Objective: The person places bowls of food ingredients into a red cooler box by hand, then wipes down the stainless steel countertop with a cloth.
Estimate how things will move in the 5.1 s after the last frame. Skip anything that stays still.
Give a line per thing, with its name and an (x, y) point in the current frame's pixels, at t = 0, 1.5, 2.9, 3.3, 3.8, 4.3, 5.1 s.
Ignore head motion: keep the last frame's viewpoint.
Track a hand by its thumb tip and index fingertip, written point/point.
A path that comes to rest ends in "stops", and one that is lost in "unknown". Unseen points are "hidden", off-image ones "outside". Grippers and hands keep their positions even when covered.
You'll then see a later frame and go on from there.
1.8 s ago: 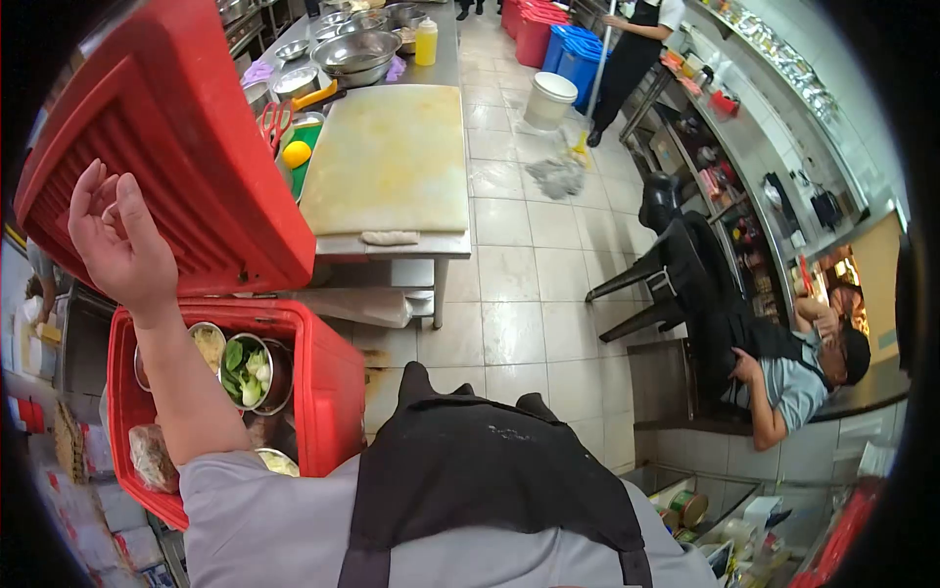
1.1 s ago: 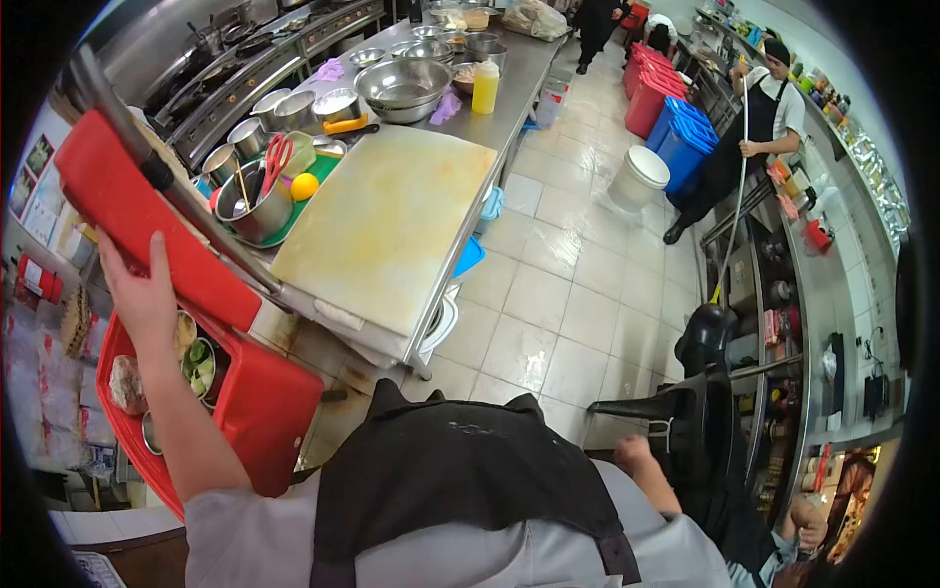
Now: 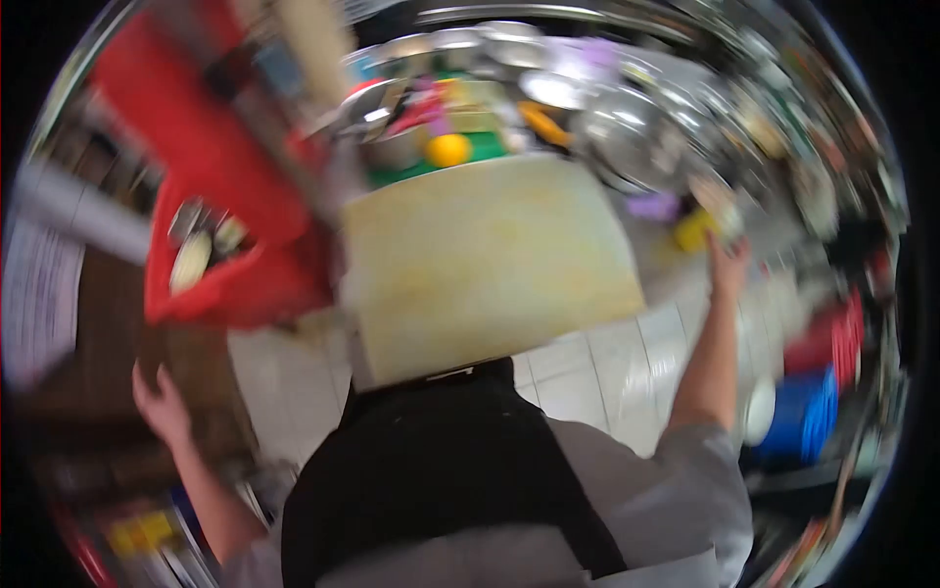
red cooler lid: (191, 132) (191, 132) (191, 132) (191, 132) (190, 106) (201, 201) (201, 201)
yellow squeeze bottle: (702, 226) (150, 250) (221, 256) (221, 256) (221, 256) hidden hidden
left hand: (158, 369)/(137, 361) (155, 278)/(146, 274) (154, 275)/(146, 272) (155, 275)/(148, 274) (148, 275)/(148, 277) (251, 420)/(249, 428) (311, 396)/(308, 389)
right hand: (709, 232)/(742, 235) (145, 260)/(147, 229) (182, 228)/(181, 220) (93, 100)/(104, 77) (107, 156)/(112, 111) (280, 366)/(288, 357) (481, 573)/(479, 574)

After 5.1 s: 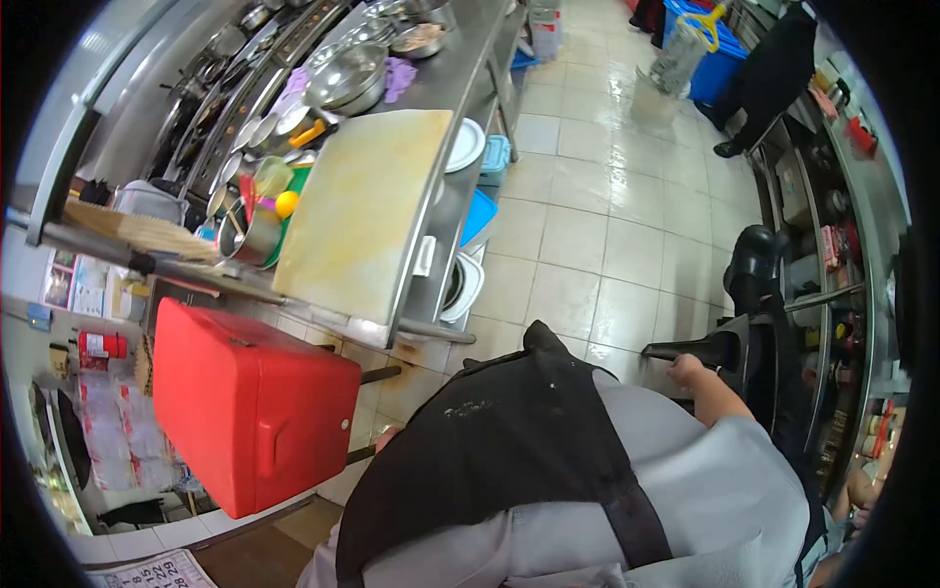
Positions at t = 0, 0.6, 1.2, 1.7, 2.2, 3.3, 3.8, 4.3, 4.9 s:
stacked steel pots of raw meat: hidden hidden (428, 12) (428, 12) (428, 12) outside outside stops
steel bowl of browned chicken: hidden hidden (404, 7) (404, 7) (404, 7) (404, 7) (404, 7) (409, 5) outside
left hand: (405, 429)/(401, 430) (478, 264)/(474, 253) (476, 106)/(476, 101) (474, 71)/(454, 63) (476, 69)/(454, 59) (449, 39)/(448, 42) (448, 41)/(445, 45) (447, 42)/(440, 47) (436, 31)/(441, 40)
right hand: (668, 373)/(671, 378) (681, 328)/(681, 330) (692, 263)/(696, 269) (712, 171)/(713, 176) (645, 91)/(650, 98) outside outside outside outside

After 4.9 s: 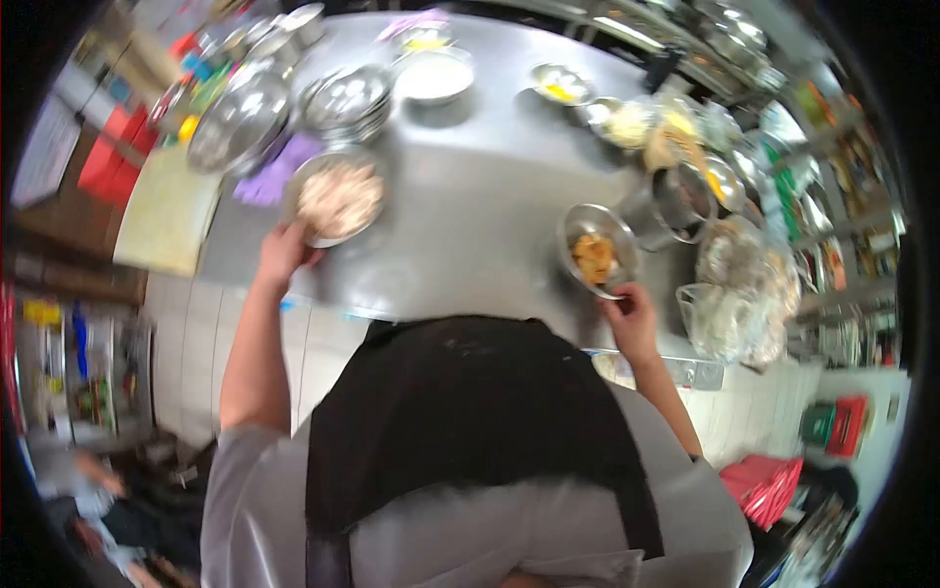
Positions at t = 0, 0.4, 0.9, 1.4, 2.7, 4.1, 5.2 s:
steel bowl of browned chicken: (596, 251) (544, 173) (513, 214) (625, 269) (654, 280) stops
steel bowl of pale chopped meat: (335, 197) (467, 226) (512, 265) (604, 306) (617, 292) stops
large steel colander nested in a basin: (238, 122) (238, 122) (238, 122) (238, 122) (167, 158) stops
steel bowl with white contents: (433, 75) (433, 75) (433, 75) (433, 75) (433, 75) (563, 146) (606, 173)
stack of empty steel bowls: (347, 103) (347, 103) (347, 103) (347, 103) (347, 103) (347, 103) (505, 180)
left hand: (303, 221)/(309, 231) (434, 243)/(431, 240) (467, 256)/(464, 241) (336, 194)/(341, 196) (169, 189)/(175, 192) (235, 190)/(242, 187) (444, 163)/(423, 137)
right hand: (601, 300)/(613, 294) (565, 250)/(582, 229) (568, 256)/(568, 252) (640, 316)/(631, 310) (521, 287)/(513, 298) (548, 190)/(559, 186) (574, 352)/(578, 342)

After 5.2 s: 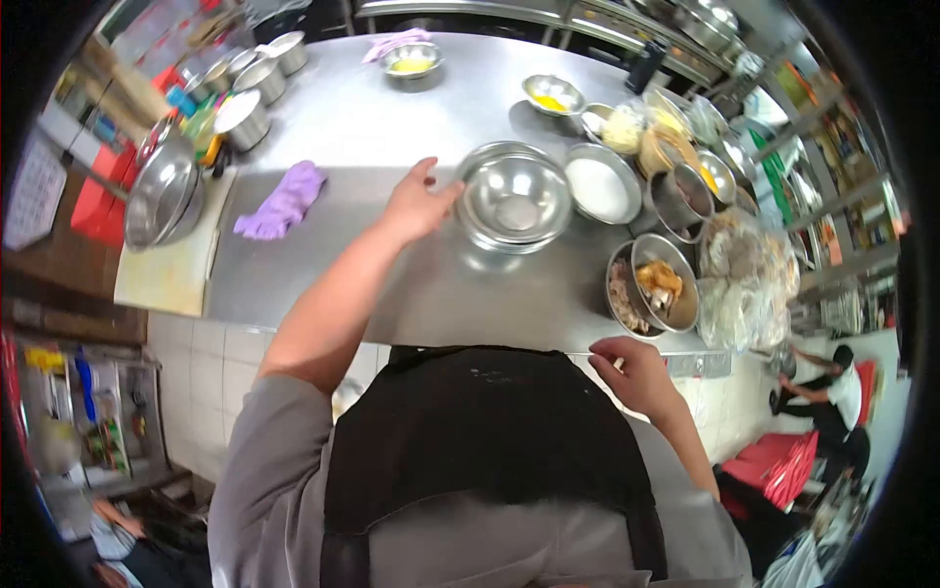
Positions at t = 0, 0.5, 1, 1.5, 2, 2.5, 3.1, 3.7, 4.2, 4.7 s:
purple cloth: (282, 203) (296, 209) (392, 222) (397, 251) (345, 150) (299, 87) (258, 184) (228, 306) (319, 199) (322, 107)
left hand: (453, 187)/(427, 161) (289, 207)/(280, 215) (312, 189)/(300, 186) (448, 249)/(428, 217) (371, 132)/(365, 118) (315, 83)/(303, 78) (267, 173)/(248, 170) (234, 303)/(217, 302) (348, 188)/(337, 169) (350, 95)/(344, 86)
right hand: (596, 362)/(598, 351) (590, 362)/(591, 353) (559, 362)/(555, 353) (567, 338)/(567, 332) (565, 322)/(566, 314) (570, 330)/(566, 302) (563, 314)/(570, 314) (567, 317)/(573, 317) (567, 319)/(572, 316) (565, 313)/(568, 310)

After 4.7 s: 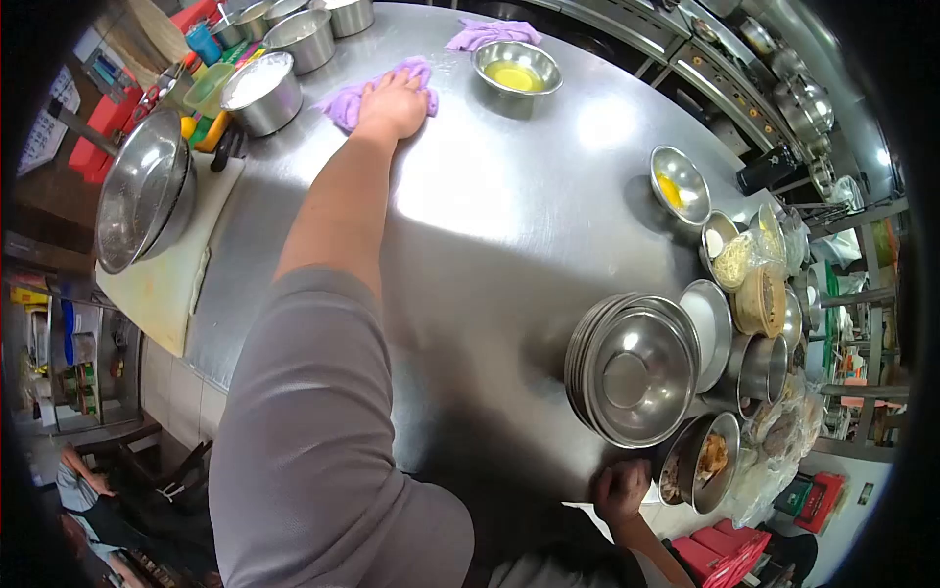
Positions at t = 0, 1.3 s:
purple cloth: (379, 97) (555, 511)
left hand: (423, 94)/(416, 76) (585, 515)/(587, 506)
right hand: (610, 471)/(615, 472) (604, 496)/(610, 494)

